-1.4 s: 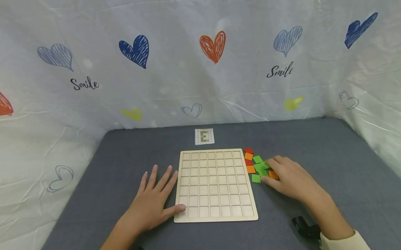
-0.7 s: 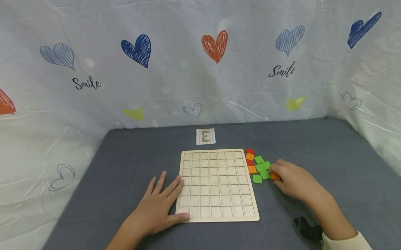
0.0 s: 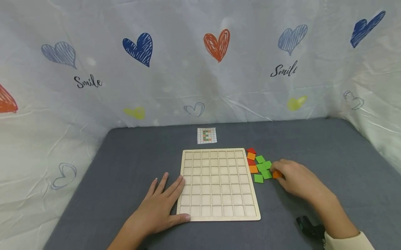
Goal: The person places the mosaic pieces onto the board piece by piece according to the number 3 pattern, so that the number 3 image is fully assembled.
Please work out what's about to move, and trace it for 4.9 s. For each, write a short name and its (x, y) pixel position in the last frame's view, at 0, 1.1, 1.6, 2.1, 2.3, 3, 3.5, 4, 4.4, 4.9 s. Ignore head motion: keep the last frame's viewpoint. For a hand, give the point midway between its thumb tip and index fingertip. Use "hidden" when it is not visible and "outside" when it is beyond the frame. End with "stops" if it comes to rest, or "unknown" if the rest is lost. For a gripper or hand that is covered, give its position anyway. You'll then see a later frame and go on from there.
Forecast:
orange square tile: (277, 174) (249, 166) (236, 162) (228, 161) (227, 161) (222, 161) stops
right hand: (274, 177) (247, 168) (234, 165) (226, 163) (224, 163) (220, 163) (241, 161) (265, 175) (267, 175) (268, 179)

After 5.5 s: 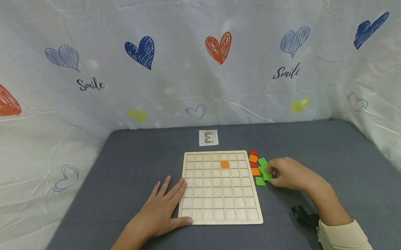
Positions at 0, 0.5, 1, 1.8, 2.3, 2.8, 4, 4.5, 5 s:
green square tile: (268, 176) (262, 173) (249, 169) (227, 166) (220, 165) (217, 164) stops
right hand: (269, 179) (265, 177) (252, 173) (234, 166) (227, 164) (221, 165) (224, 170) (238, 163) unknown

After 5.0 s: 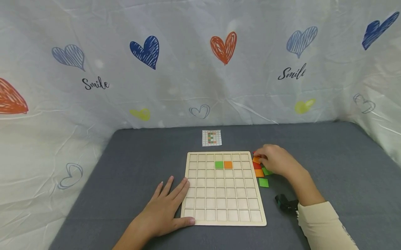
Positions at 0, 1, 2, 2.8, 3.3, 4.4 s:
red quarter-circle tile: hidden hidden (260, 152) (248, 154) (229, 159) (211, 164)

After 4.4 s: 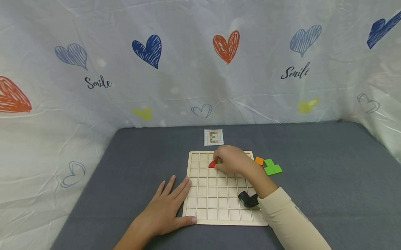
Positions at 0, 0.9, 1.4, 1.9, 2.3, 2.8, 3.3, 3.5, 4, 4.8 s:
green square tile: (266, 182) (266, 182) (266, 182) (266, 182) (266, 182) (266, 183) (268, 183) (267, 182) (260, 180) (242, 177)
right hand: (216, 166) (215, 166) (215, 167) (239, 169) (261, 177) (268, 187) (271, 185) (271, 185) (265, 183) (249, 177)

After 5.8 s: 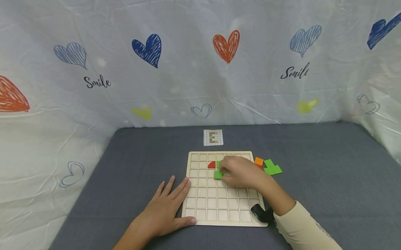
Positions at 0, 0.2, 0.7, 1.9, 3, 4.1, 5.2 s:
right hand: (226, 176) (222, 176) (218, 175) (218, 174) (265, 181) stops

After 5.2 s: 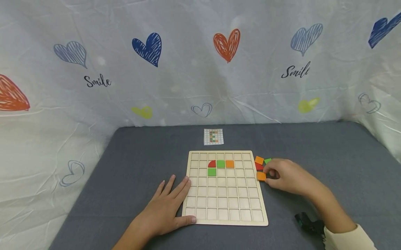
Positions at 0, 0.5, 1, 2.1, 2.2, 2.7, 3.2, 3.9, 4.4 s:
orange square tile: (261, 176) (251, 177) (239, 177) (219, 180) (217, 180) (213, 181) stops
right hand: (267, 179) (257, 179) (246, 179) (223, 180) (221, 181) (221, 182) (219, 181) (219, 183) (228, 182)

